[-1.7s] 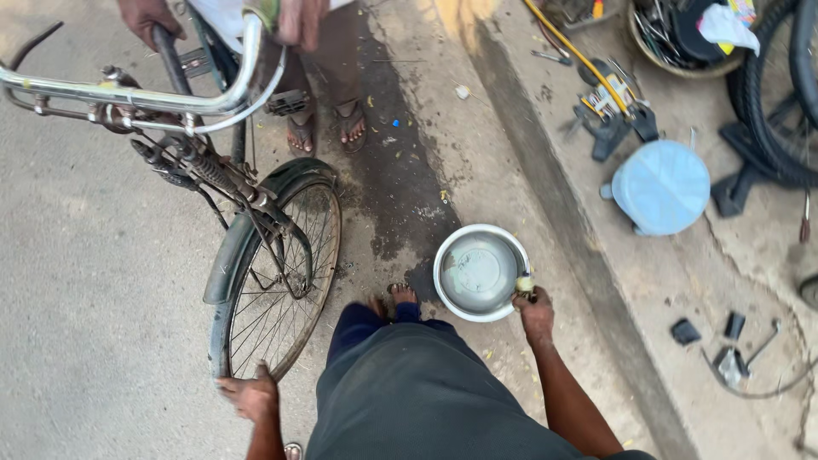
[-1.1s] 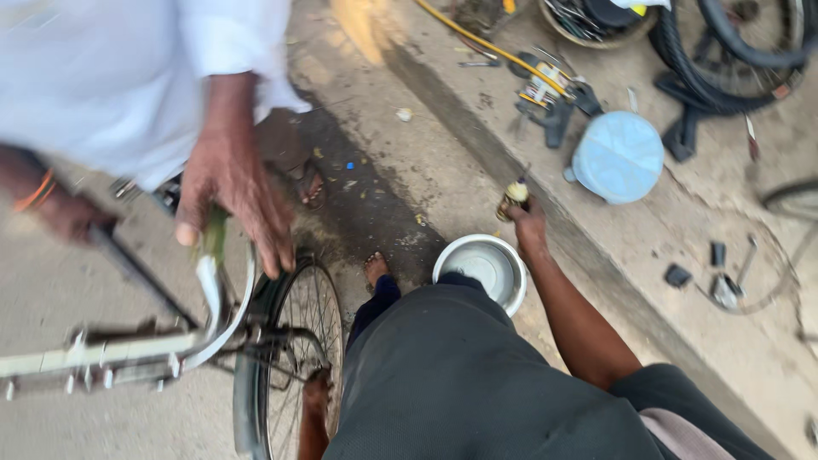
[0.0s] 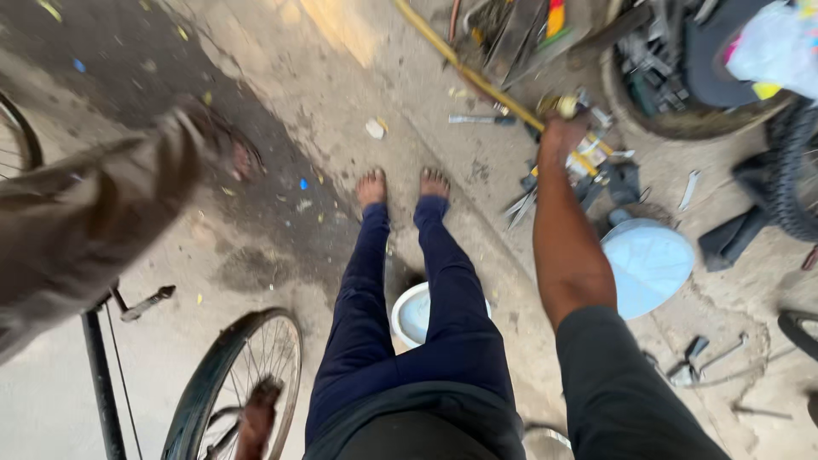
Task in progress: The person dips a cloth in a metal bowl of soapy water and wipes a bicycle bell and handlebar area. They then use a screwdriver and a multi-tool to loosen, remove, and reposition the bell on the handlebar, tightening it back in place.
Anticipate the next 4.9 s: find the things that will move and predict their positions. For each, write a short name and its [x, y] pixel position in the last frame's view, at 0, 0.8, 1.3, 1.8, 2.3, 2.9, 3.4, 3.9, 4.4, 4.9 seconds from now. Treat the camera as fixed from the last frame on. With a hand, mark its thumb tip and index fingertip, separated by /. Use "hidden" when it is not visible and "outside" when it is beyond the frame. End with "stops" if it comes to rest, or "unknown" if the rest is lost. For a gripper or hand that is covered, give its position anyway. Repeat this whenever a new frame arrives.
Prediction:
small oil can: [559, 107] [544, 98] [544, 98] [544, 98] [544, 98] [544, 98] [544, 98] [544, 98] hidden hidden
dirty dark rag: [478, 54] [478, 54] [485, 41] [548, 62] [437, 163] [204, 247] outside outside outside outside
left hand: [286, 375]/[276, 369] [304, 345]/[296, 336] [371, 277]/[355, 262] [389, 255]/[389, 237] [461, 148]/[463, 128] [277, 172]/[283, 173] [58, 226]/[68, 202] outside outside outside/[54, 439]
right hand: [550, 91]/[605, 80] [473, 102]/[492, 78] [473, 63]/[486, 32] [571, 63]/[560, 45] [464, 154]/[443, 137] [401, 235]/[372, 205] [365, 233]/[351, 222] [254, 259]/[233, 246] [195, 266]/[184, 252] outside/[35, 443]

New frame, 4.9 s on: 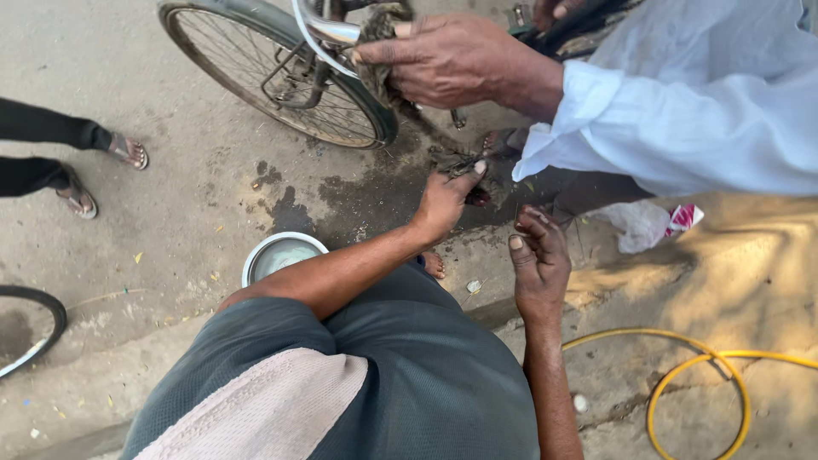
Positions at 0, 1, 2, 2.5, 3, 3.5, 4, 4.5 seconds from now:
dirty dark rag: [454, 160] [452, 173] [433, 149] [413, 142] [426, 169] [438, 196] [417, 161] [454, 233]
left hand: [482, 168]/[488, 175] [468, 174]/[471, 195] [445, 156]/[450, 166] [430, 147]/[436, 158] [439, 183]/[434, 189] [441, 202]/[436, 201] [425, 186]/[420, 191] [444, 267]/[437, 260]
right hand: [515, 238]/[524, 219] [489, 225]/[497, 204] [461, 230]/[462, 220] [458, 236]/[458, 227] [479, 230]/[479, 215] [475, 238]/[470, 229] [469, 244]/[463, 238] [484, 258]/[483, 222]

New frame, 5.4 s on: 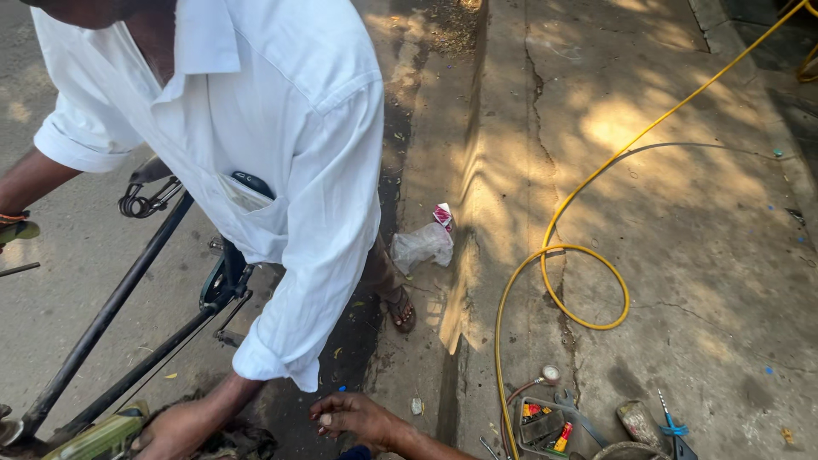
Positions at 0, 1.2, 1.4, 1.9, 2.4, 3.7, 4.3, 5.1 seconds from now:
dirty dark rag: [236, 442] [529, 425] [511, 418] outside outside outside outside outside
left hand: [262, 445]/[251, 443] [507, 454]/[528, 409] [525, 394]/[534, 399] outside outside outside outside outside
right hand: [323, 418]/[312, 412] [546, 412]/[534, 408] [506, 442]/[489, 438] outside outside outside outside outside

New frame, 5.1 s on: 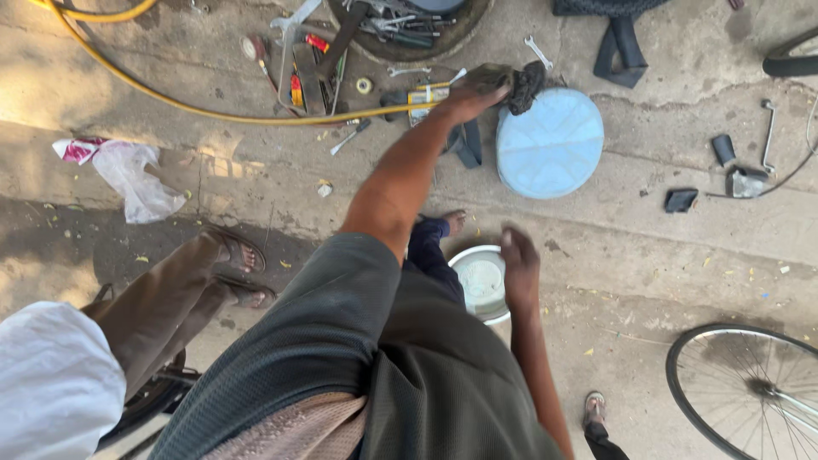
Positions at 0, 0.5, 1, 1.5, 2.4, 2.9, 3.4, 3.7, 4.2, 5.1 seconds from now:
dirty dark rag: [514, 84] [492, 78] [492, 78] [492, 78] hidden hidden hidden hidden hidden hidden
green-handled screwdriver: hidden [413, 34] [468, 126] [528, 226] outside outside outside outside outside outside
black bicycle with bell: [754, 390] [754, 390] [754, 390] [754, 390] [754, 390] [754, 390] outside outside outside outside
left hand: [516, 84]/[500, 85] [414, 41]/[415, 32] [434, 17]/outside [515, 219]/[539, 220] [689, 266]/[708, 248] outside outside outside outside outside
right hand: [509, 242]/[508, 228] [472, 365]/[469, 368] [472, 343]/[472, 345] [537, 289]/[549, 278] outside/[657, 456] outside outside outside outside outside

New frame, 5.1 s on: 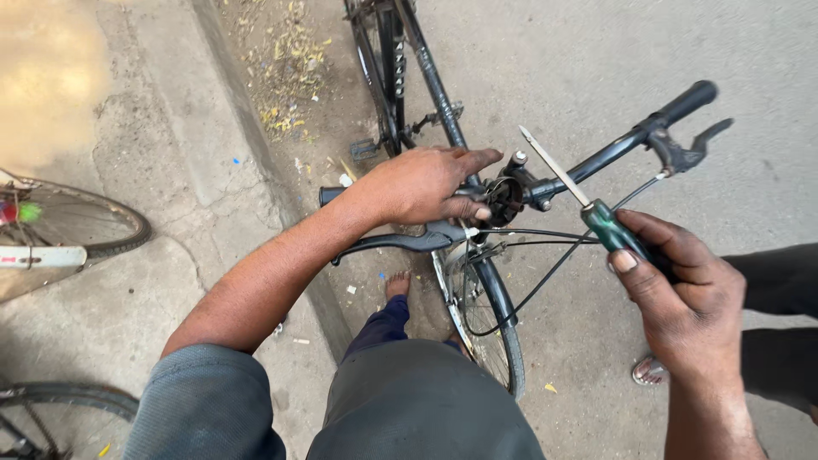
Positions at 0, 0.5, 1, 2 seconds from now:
green-handled screwdriver: [598, 217] [621, 291] [566, 279] [570, 271]
black bicycle with bell: [473, 198] [497, 217] [491, 219] [489, 215]
left hand: [484, 220]/[496, 147] [480, 210]/[501, 167] [471, 241]/[496, 174] [476, 237]/[498, 172]
right hand: [617, 256]/[630, 223] [636, 329]/[648, 292] [587, 321]/[592, 282] [591, 311]/[599, 275]

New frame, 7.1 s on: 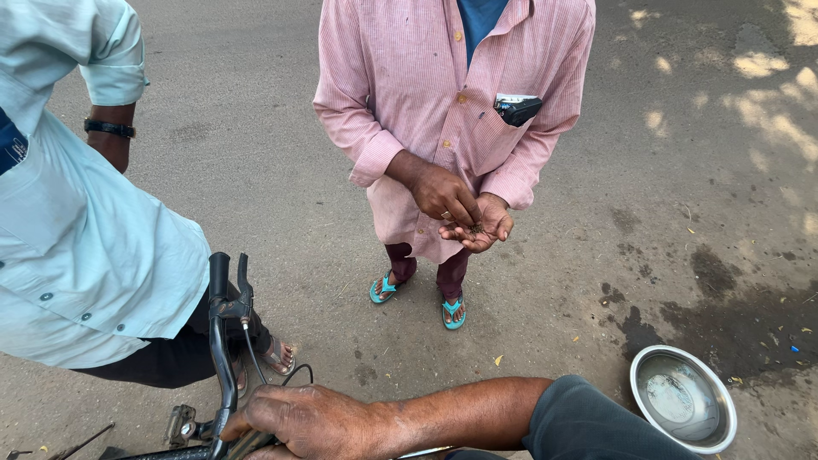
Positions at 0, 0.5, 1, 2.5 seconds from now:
black bicycle with bell: [211, 422] [211, 422] [211, 422] outside
right hand: outside/[235, 433] outside/[225, 431] outside/[211, 431] [340, 320]/[339, 316]

